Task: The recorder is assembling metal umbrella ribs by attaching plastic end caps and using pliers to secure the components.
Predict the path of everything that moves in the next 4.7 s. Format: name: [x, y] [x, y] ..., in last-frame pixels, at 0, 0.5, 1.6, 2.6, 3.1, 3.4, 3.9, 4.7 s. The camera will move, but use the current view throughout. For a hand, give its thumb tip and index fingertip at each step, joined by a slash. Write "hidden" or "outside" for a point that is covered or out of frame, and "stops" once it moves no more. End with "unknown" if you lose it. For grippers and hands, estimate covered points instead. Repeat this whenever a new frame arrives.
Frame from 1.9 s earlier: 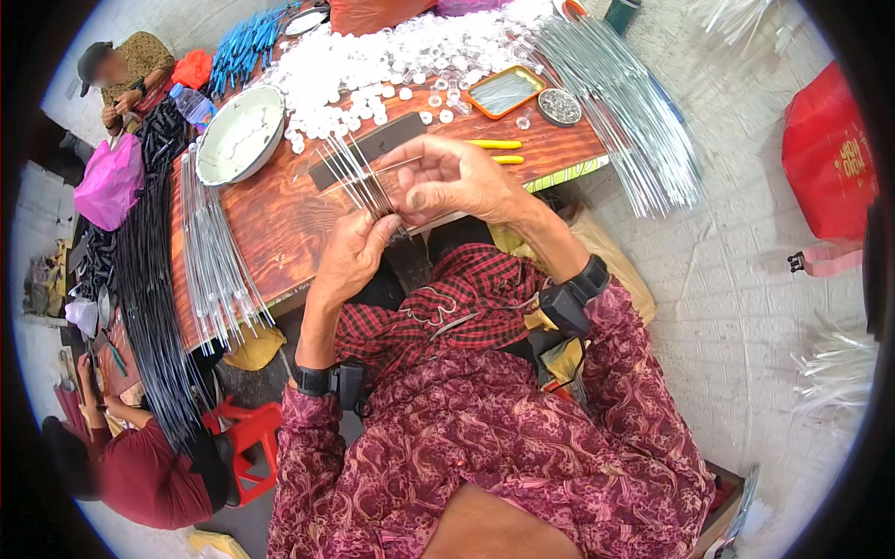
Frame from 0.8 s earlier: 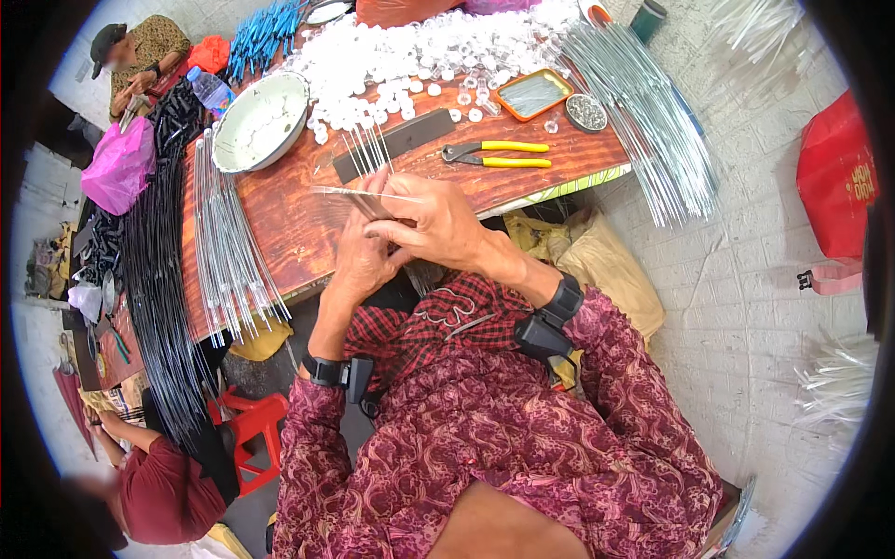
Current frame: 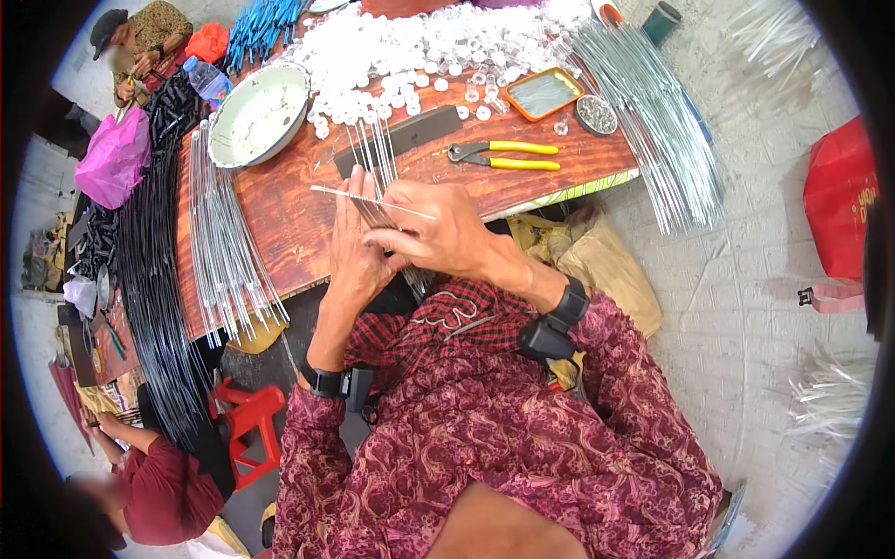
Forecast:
left hand: [413, 247]/[379, 178] [418, 237]/[380, 171] [432, 250]/[375, 173] [428, 252]/[373, 176] [432, 253]/[373, 177] [429, 254]/[374, 177] [429, 254]/[375, 177] [427, 246]/[373, 169]
right hand: [373, 243]/[377, 216] [383, 235]/[390, 213] [383, 124]/[366, 115] [382, 119]/[360, 119] [381, 115]/[362, 118] [382, 115]/[362, 114] [385, 116]/[364, 114] [420, 137]/[399, 134]

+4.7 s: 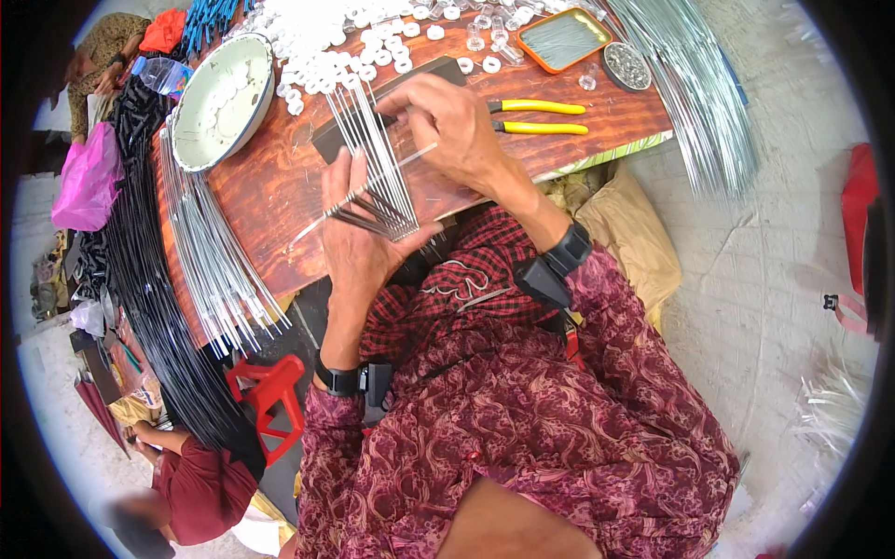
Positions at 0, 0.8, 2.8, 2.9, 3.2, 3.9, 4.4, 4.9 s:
bundle of wired metal umbrella ribs: [392, 204] [386, 183] [396, 195] stops
left hand: [435, 228]/[361, 151] [430, 224]/[384, 147] [439, 227]/[399, 150] stops
right hand: [415, 105]/[389, 104] [438, 139]/[410, 135] [427, 60]/[407, 63] [416, 65]/[395, 69] [388, 74]/[363, 81] [378, 79]/[358, 86] [377, 79]/[359, 80] [367, 79]/[359, 79]

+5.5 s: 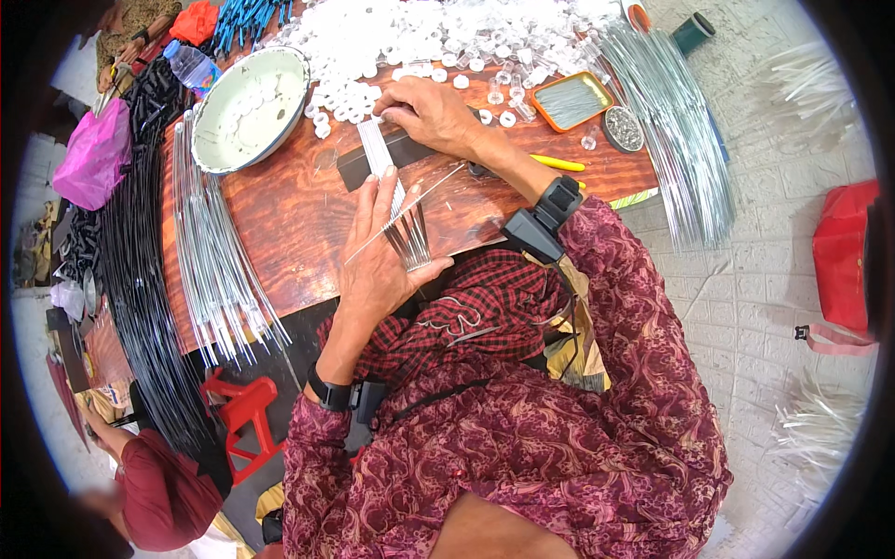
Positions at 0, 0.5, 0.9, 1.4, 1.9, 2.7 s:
right hand: [385, 114]/[380, 109] [392, 115]/[384, 110] [392, 115]/[379, 112] [373, 115]/[350, 111] [443, 211]/[413, 205] unknown

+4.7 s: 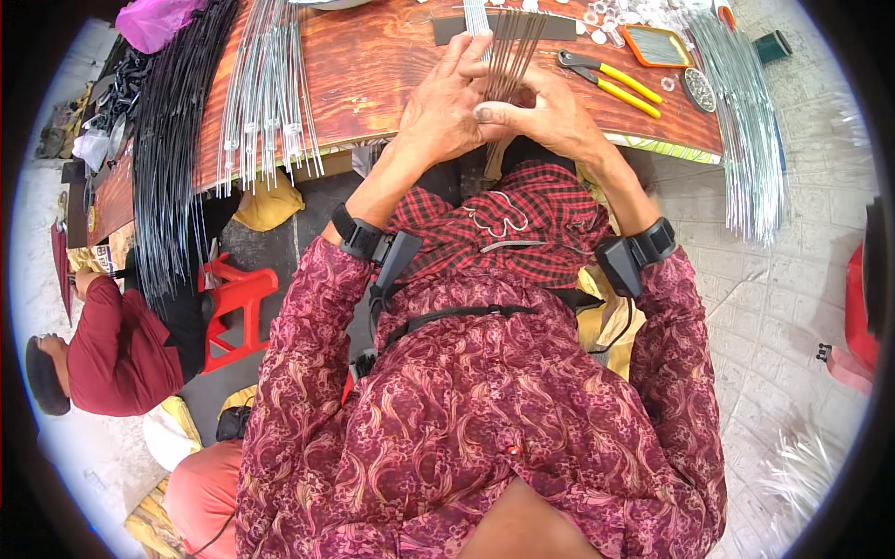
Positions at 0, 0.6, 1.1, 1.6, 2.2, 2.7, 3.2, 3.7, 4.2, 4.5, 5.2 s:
bundle of wired metal umbrella ribs: [501, 87] [491, 88] [476, 91] [483, 98] [496, 94] [500, 90] [501, 88] [501, 89] [501, 98] stops
left hand: [505, 125]/[506, 69] [501, 130]/[511, 60] [498, 123]/[508, 62] [499, 124]/[511, 68] [494, 137]/[503, 65] [499, 134]/[503, 69] [503, 136]/[504, 68] [500, 138]/[502, 70] [497, 146]/[509, 60] [463, 142]/[501, 73] [485, 82]/[502, 36]
right hand: [482, 114]/[475, 79] [473, 110]/[467, 95] [467, 119]/[469, 104] [478, 124]/[493, 107] [484, 135]/[478, 123] [488, 130]/[480, 120] [487, 131]/[481, 116] [487, 132]/[480, 116] [490, 125]/[486, 115] [494, 132]/[489, 120] [490, 122]/[486, 116]

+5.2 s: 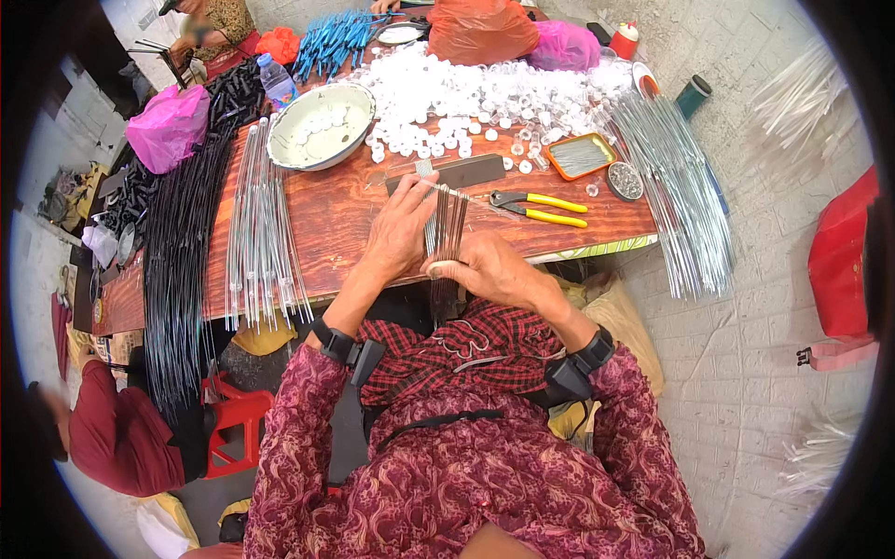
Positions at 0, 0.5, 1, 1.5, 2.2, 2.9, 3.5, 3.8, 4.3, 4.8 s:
bundle of wired metal umbrella ribs: [446, 249] [499, 181] [479, 232] [462, 230] [467, 226] [490, 238] [501, 240] [497, 242] [481, 236] [474, 252]
left hand: [433, 229]/[441, 188] [446, 257]/[456, 239] [474, 340]/[485, 335] [475, 334]/[483, 329] [484, 310]/[477, 315] [441, 255]/[452, 252] [360, 158]/[364, 150] [333, 128]/[335, 112] [345, 136]/[342, 130] [343, 148]/[348, 135]
right hand: [433, 272]/[431, 266] [476, 204]/[469, 213] [466, 229]/[466, 239] [448, 227]/[445, 235] [465, 220]/[442, 244] [488, 230]/[475, 256] [499, 236]/[485, 262] [495, 243]/[485, 267] [484, 243]/[471, 271] [476, 270]/[464, 297]

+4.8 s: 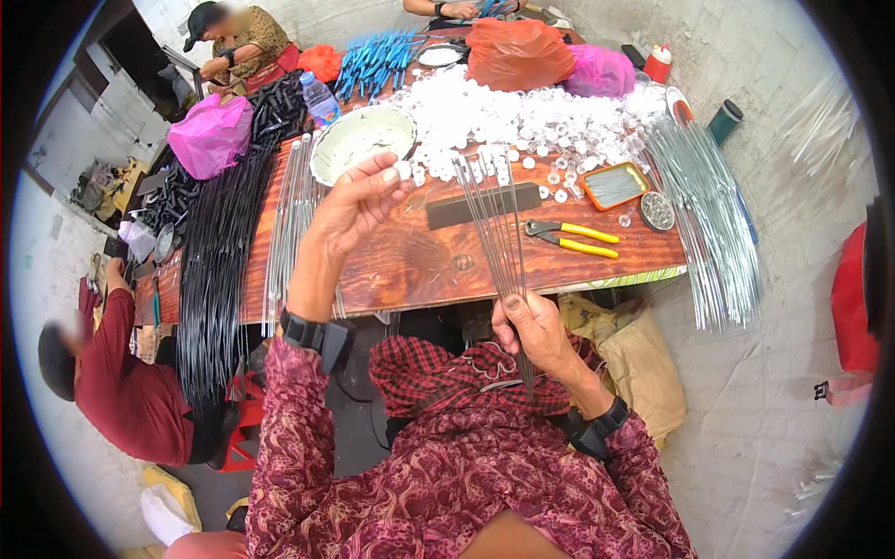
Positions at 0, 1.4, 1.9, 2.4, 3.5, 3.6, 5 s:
bundle of wired metal umbrella ribs: [508, 279] [488, 292] [488, 291] hidden hidden hidden [476, 288]
white round plastic cap: [403, 169] [408, 183] [404, 184] [404, 181] [410, 183] [410, 183] [414, 189]
left hand: [387, 174]/[392, 160] [387, 193]/[399, 163] [386, 194]/[397, 164] [394, 197]/[405, 158] [393, 198]/[404, 166] [393, 197]/[405, 166] [404, 204]/[411, 167]
right hand: [509, 298]/[496, 322] [494, 313]/[483, 338] [496, 313]/[483, 338] unknown

